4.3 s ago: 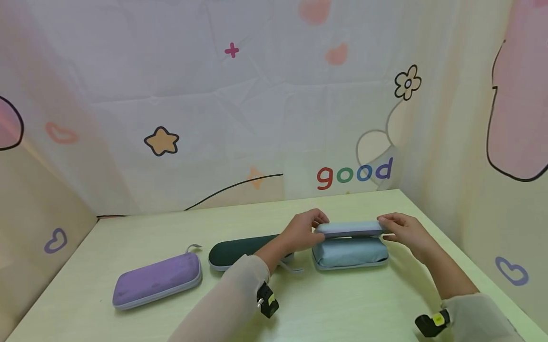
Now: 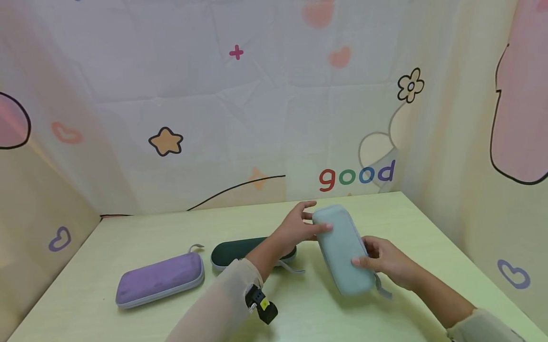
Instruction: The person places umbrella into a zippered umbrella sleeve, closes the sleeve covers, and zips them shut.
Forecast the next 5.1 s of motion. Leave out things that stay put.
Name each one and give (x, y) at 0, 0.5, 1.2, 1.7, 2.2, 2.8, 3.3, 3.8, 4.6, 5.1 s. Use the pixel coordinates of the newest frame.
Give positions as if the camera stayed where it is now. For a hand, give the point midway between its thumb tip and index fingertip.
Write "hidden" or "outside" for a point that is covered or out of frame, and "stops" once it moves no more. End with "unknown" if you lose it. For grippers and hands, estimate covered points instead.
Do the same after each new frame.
light blue zippered umbrella case: (344, 250) (342, 240) (335, 239) (330, 237) (331, 240) (331, 241) (332, 248) (332, 254) (328, 257) (325, 239)
left hand: (323, 212) (329, 233) (326, 233) (321, 231) (321, 233) (321, 236) (323, 241) (324, 245) (312, 246) (297, 229)
right hand: (349, 247) (346, 237) (349, 238) (350, 248) (356, 248) (355, 241) (359, 237) (365, 233) stops

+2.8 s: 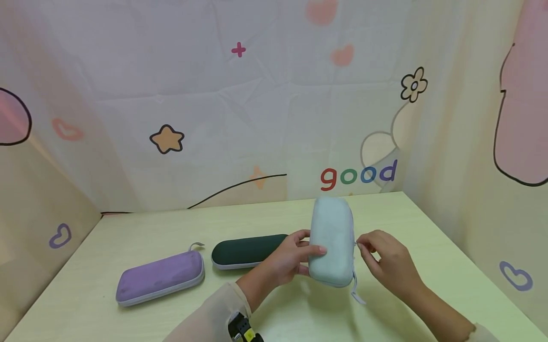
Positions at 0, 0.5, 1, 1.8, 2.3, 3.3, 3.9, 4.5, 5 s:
light blue zippered umbrella case: (332, 241) (333, 248) (333, 254) (329, 257) (326, 239) (321, 238) (317, 227) (305, 225) (304, 230)
left hand: (322, 236) (324, 241) (325, 245) (313, 246) (298, 228) (297, 229) (283, 211) (296, 216) (295, 220)
right hand: (357, 241) (360, 237) (366, 234) (368, 236) (369, 236) (364, 235) (360, 238) (343, 248) (344, 249)

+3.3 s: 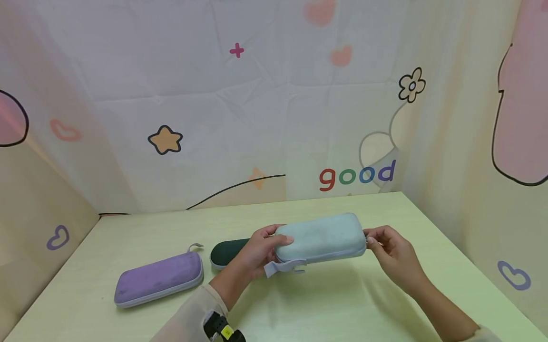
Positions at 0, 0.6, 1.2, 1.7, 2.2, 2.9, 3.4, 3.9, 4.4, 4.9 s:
light blue zippered umbrella case: (320, 238) (316, 227) (304, 226) (303, 231) (307, 234) (314, 244) (322, 259) (323, 254) (322, 246) (319, 250)
left hand: (295, 230) (282, 211) (295, 216) (294, 221) (300, 224) (306, 231) (315, 240) (318, 243) (310, 239) (304, 242)
right hand: (363, 235) (359, 238) (342, 248) (343, 249) (350, 243) (342, 243) (341, 241) (349, 235) (355, 233) (361, 230)

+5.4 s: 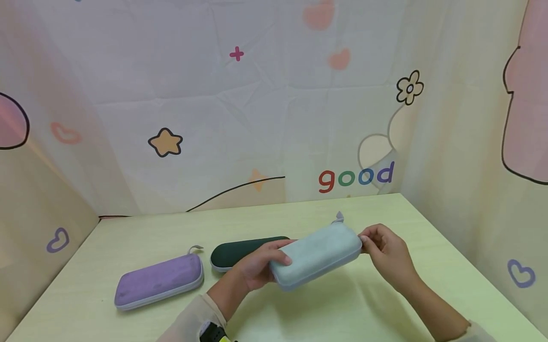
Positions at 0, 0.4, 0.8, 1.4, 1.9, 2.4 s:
light blue zippered umbrella case: (317, 256) (320, 239) (320, 236) (325, 255) (330, 262) (347, 261)
left hand: (299, 245) (286, 228) (287, 226) (291, 232) (299, 240) (323, 243)
right hand: (358, 233) (364, 230) (364, 229) (360, 234) (367, 238) (372, 233)

